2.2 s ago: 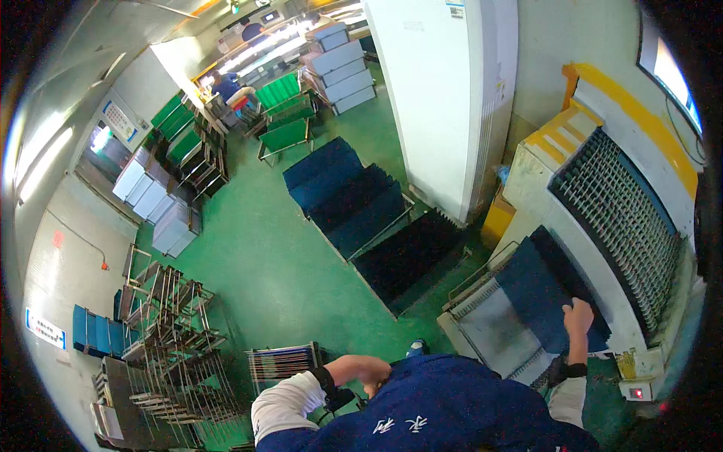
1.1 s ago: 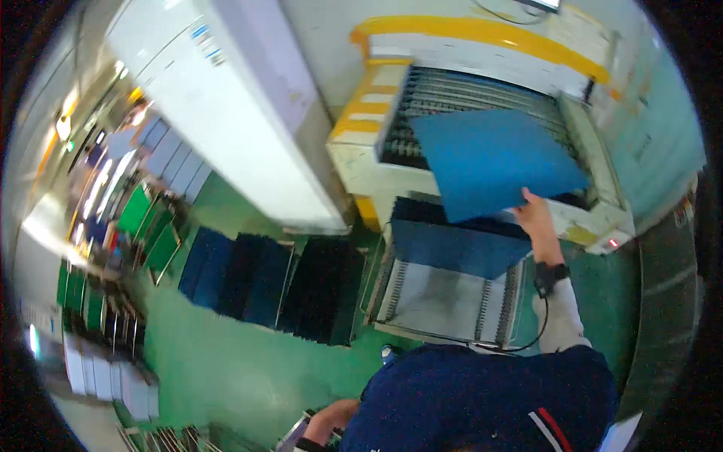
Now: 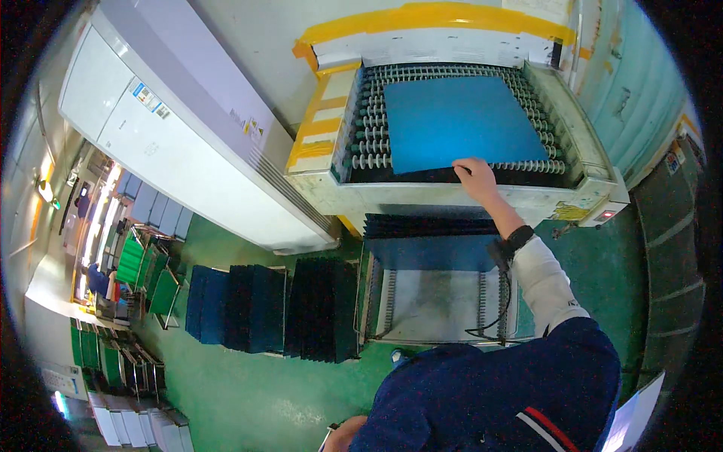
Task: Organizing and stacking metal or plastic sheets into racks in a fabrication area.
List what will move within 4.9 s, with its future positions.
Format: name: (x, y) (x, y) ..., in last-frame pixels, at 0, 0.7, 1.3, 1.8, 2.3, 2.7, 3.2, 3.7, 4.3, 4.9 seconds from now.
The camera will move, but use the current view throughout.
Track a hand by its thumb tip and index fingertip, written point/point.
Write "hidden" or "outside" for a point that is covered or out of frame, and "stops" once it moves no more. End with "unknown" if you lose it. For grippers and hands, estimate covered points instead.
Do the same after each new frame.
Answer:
blue rectangular sheet: (458, 122) (431, 115) stops
right hand: (456, 170)/(456, 165) (444, 169)/(443, 156) (439, 259)/(436, 246) (443, 260)/(439, 245) (447, 260)/(442, 245) (443, 262)/(439, 249) (444, 252)/(447, 247) (444, 245)/(446, 234) stops

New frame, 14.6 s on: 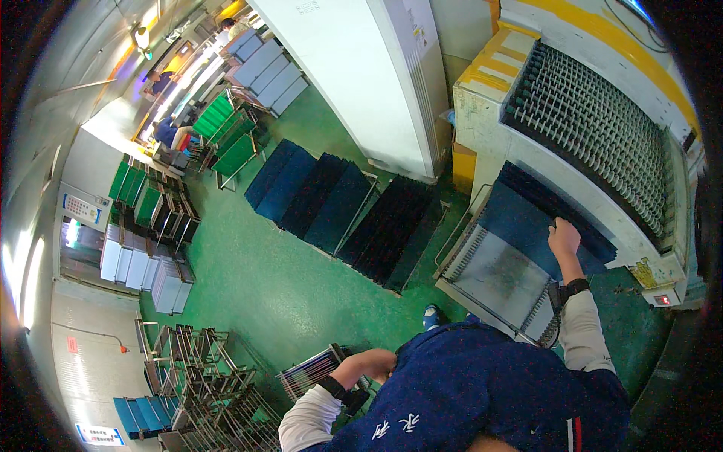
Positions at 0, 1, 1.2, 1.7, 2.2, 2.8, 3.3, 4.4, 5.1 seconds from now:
blue rectangular sheet: (530, 231) (530, 231) (530, 231) (530, 231) (529, 231) (543, 233) (646, 200) (635, 122) (632, 100)
left hand: (392, 385)/(394, 379) (389, 383)/(391, 378) (391, 385)/(390, 377) (392, 384)/(391, 377) (391, 380)/(393, 378) (392, 379)/(392, 375) (401, 370)/(401, 368) (390, 354)/(401, 353) (396, 362)/(405, 357)

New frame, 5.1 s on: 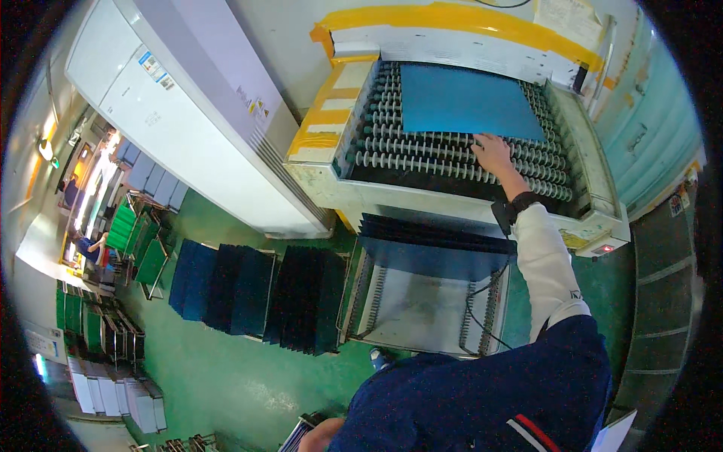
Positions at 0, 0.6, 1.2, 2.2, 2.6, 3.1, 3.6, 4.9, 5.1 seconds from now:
blue rectangular sheet: (465, 101) (452, 111) stops
blue rectangular sheet: (429, 258) (429, 258) (429, 258) (422, 267) (421, 268) (445, 216) (483, 193) (478, 168) (481, 168)
left hand: (335, 428)/(343, 419) (339, 430)/(348, 426) (349, 430)/(349, 429) (345, 439)/(346, 436) (344, 439)/(343, 435) (332, 429)/(338, 427) (334, 426)/(340, 422) (347, 423)/(349, 427) (342, 421)/(347, 424)
right hand: (477, 145)/(478, 133) (468, 146)/(472, 131) (449, 250)/(448, 236) (445, 258)/(450, 255) (451, 256)/(454, 250) (527, 220)/(528, 214) (523, 220)/(520, 217) (485, 198)/(475, 211) (485, 197)/(473, 210)

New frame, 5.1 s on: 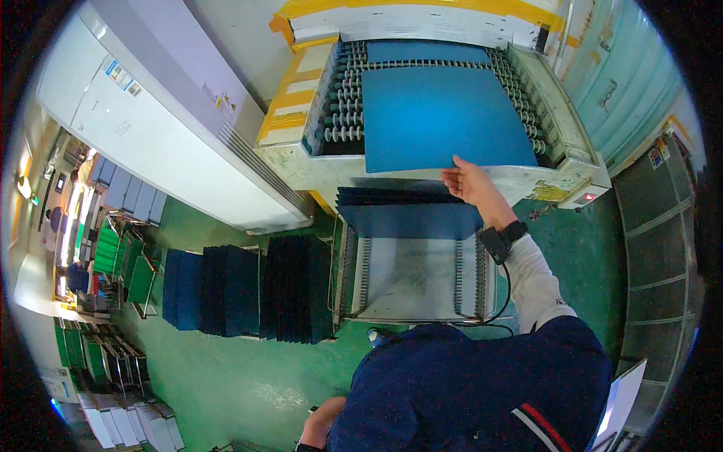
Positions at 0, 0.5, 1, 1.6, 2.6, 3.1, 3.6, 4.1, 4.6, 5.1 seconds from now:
blue rectangular sheet: (443, 119) (426, 117) stops
left hand: (350, 403)/(356, 406) (349, 409)/(355, 404) (359, 418)/(360, 416) (352, 417)/(356, 415) (344, 424)/(347, 412) (347, 419)/(351, 418) (347, 418)/(350, 418) (350, 418)/(351, 417) (350, 415)/(354, 405) (356, 410)/(358, 399)
right hand: (455, 157)/(445, 171) (452, 156)/(442, 169) (424, 210)/(426, 203) (428, 224)/(425, 214) (422, 228)/(420, 216) (424, 232)/(420, 221) (403, 231)/(397, 215) (392, 231)/(387, 220) (416, 220)/(420, 220) (415, 220)/(420, 218)

